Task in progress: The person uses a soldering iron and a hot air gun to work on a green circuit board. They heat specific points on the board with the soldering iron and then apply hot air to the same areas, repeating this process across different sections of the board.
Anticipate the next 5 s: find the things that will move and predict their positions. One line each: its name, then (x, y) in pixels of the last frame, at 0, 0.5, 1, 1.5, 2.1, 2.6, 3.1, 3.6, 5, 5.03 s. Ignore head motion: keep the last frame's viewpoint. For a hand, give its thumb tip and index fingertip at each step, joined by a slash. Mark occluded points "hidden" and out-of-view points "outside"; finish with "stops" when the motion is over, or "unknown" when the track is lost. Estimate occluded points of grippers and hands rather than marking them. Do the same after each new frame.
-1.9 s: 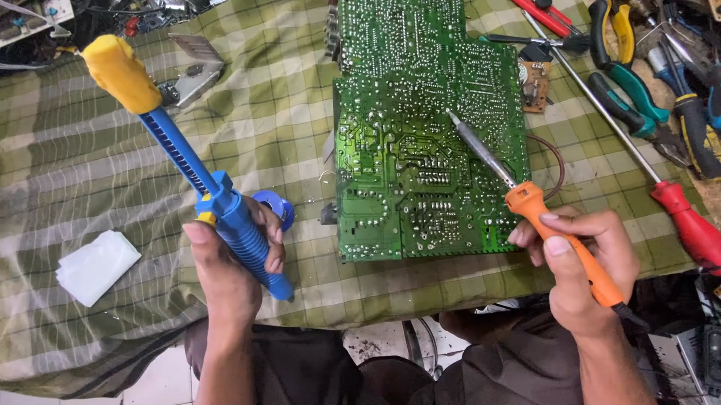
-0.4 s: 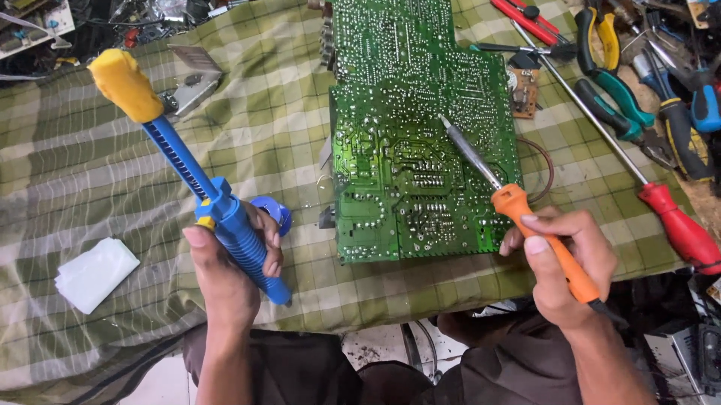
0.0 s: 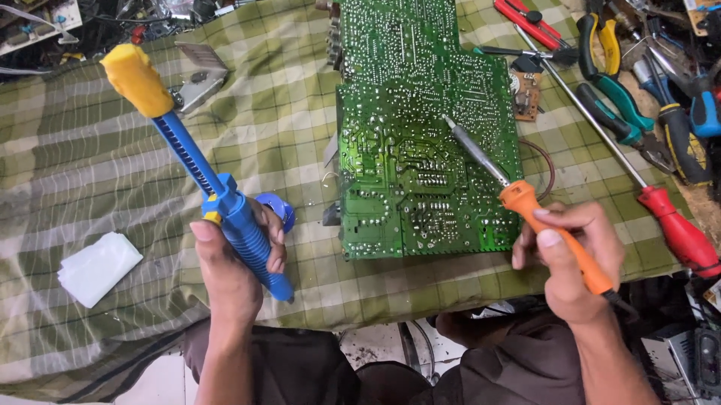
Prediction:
blue and yellow desoldering pump: (225, 205) (152, 195) outside outside (490, 32) (493, 58) (477, 55) (477, 72) (481, 78) (482, 78)
left hand: (193, 229)/(264, 229) (99, 239)/(217, 226) unknown
right hand: (545, 234)/(543, 225) (554, 230)/(548, 223) (538, 247)/(532, 231) (539, 250)/(534, 239) (544, 247)/(534, 231) (539, 250)/(531, 233) (550, 243)/(537, 223) stops

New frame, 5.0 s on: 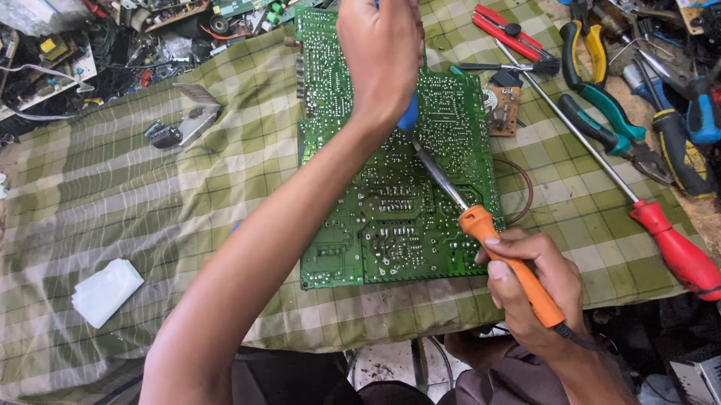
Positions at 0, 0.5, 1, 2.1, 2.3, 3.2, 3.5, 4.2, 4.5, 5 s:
blue and yellow desoldering pump: (410, 110) (413, 122) hidden (364, 394) (360, 275) (138, 213) (144, 211) (140, 211) (134, 213) (130, 211)
orange-handled soldering iron: (477, 222) (477, 225) (657, 217) (509, 296) (609, 218) (478, 221) (491, 212) (494, 206) (492, 215) (491, 209)
left hand: outside/(405, 34) (399, 7)/(403, 50) unknown
right hand: (497, 265)/(490, 249) (498, 267)/(493, 253) (678, 277)/(664, 249) (533, 354)/(486, 349) (633, 291)/(604, 252) (510, 256)/(511, 242) (530, 240)/(521, 227) (536, 224)/(522, 223) (531, 239)/(520, 229) (529, 232)/(522, 229)

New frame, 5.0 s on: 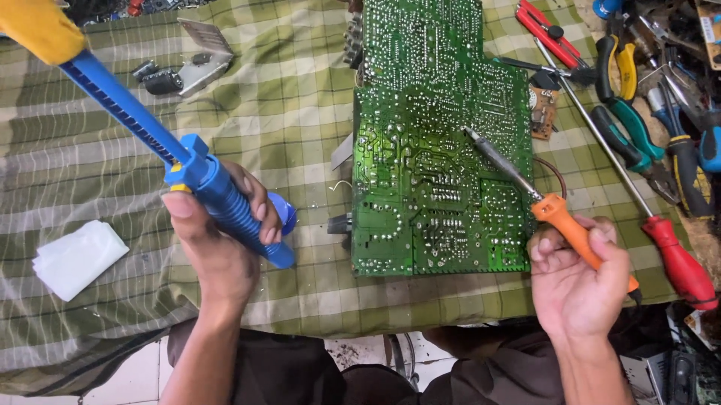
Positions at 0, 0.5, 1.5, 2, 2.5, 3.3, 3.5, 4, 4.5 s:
blue and yellow desoldering pump: (193, 168) (170, 166) (190, 169) (186, 170) (183, 168) (172, 168) (181, 167) (186, 171) (187, 174)
orange-handled soldering iron: (550, 210) (546, 217) (522, 228) (520, 227) (547, 214) (550, 211) (546, 215) (534, 220) (537, 218)
left hand: (171, 206)/(248, 198) (146, 207)/(233, 196) (166, 207)/(245, 200) (161, 208)/(241, 200) (160, 206)/(239, 197) (147, 206)/(232, 196) (155, 206)/(239, 197) (161, 210)/(243, 202) (157, 214)/(244, 204)
right hand: (590, 237)/(583, 234) (588, 247)/(575, 235) (540, 269)/(541, 252) (533, 269)/(538, 256) (586, 244)/(582, 234) (590, 240)/(580, 231) (582, 244)/(576, 233) (566, 251)/(568, 240) (568, 251)/(568, 240)

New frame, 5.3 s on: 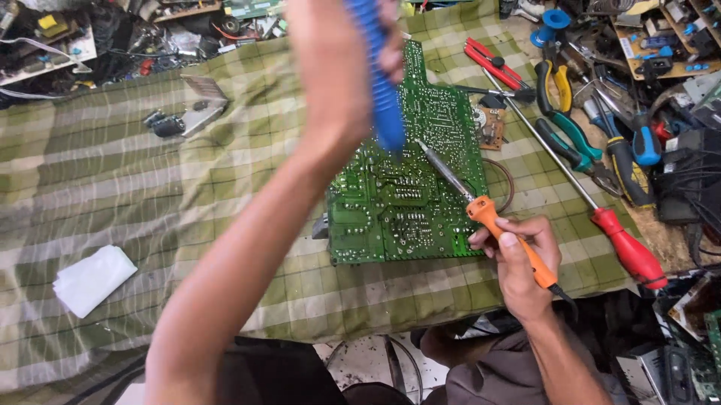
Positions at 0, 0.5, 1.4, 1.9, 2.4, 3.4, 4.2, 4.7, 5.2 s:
blue and yellow desoldering pump: (372, 45) (414, 28) (415, 39) (425, 114) (434, 15) (330, 364) (242, 189) (210, 197) (209, 199)
orange-handled soldering iron: (482, 210) (484, 208) (485, 209) (484, 210) (541, 208) (408, 291) (488, 203) (483, 205) (479, 206)
left hand: outside/(377, 11) outside/(435, 8) outside/(432, 23) outside/(429, 45) (529, 15)/(486, 6) (355, 335)/(348, 360) (247, 211)/(260, 212) (185, 227)/(251, 215) (183, 230)/(251, 217)
right hand: (506, 236)/(505, 232) (507, 235)/(504, 232) (507, 236)/(505, 231) (506, 236)/(504, 230) (572, 244)/(566, 223) (429, 359)/(426, 341) (518, 229)/(513, 217) (516, 228)/(509, 222) (509, 229)/(504, 223)

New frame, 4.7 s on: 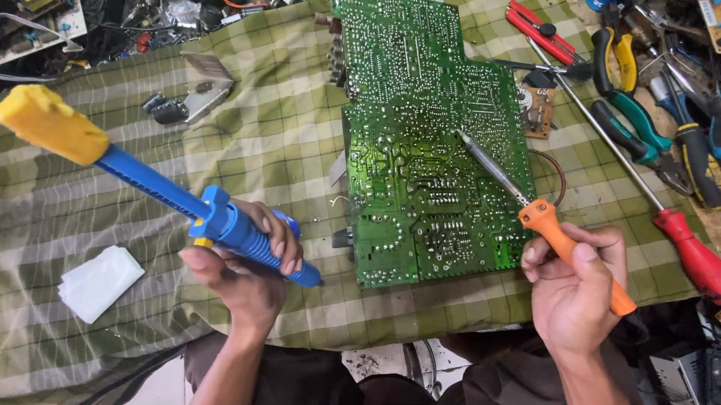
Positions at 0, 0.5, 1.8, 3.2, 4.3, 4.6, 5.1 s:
blue and yellow desoldering pump: (216, 219) (214, 221) (202, 213) (191, 223) outside outside outside
left hand: (186, 265)/(265, 235) (184, 266)/(265, 236) (167, 252)/(256, 230) (156, 259)/(246, 242) outside outside outside
right hand: (582, 248)/(570, 238) (574, 250)/(564, 239) (574, 247)/(567, 240) (571, 243)/(566, 238) (570, 249)/(565, 244) stops

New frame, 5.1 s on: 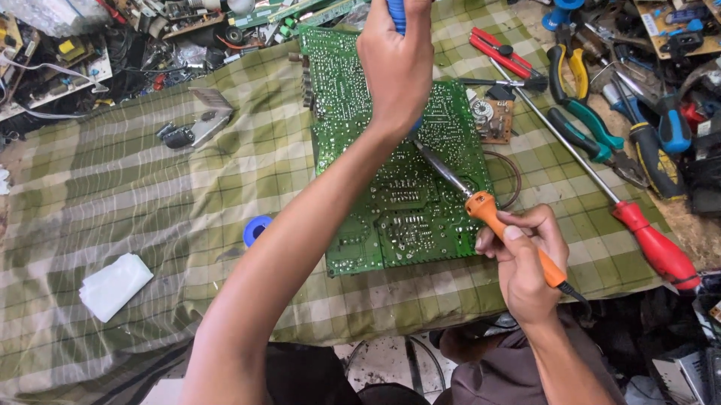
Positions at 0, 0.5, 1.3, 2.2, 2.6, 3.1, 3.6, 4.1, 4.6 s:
blue and yellow desoldering pump: (398, 25) (378, 160) (350, 348) (232, 219) (160, 198) (183, 199) stops
orange-handled soldering iron: (481, 206) (526, 215) (494, 252) (523, 176) (415, 214) (406, 221) (404, 223) stops
right hand: (509, 230)/(508, 229) (559, 248)/(552, 230) (549, 335)/(520, 298) (565, 232)/(542, 195) (450, 244)/(452, 229) (435, 247)/(442, 236) (433, 253)/(439, 241) (435, 253)/(441, 240) (430, 251)/(435, 244)

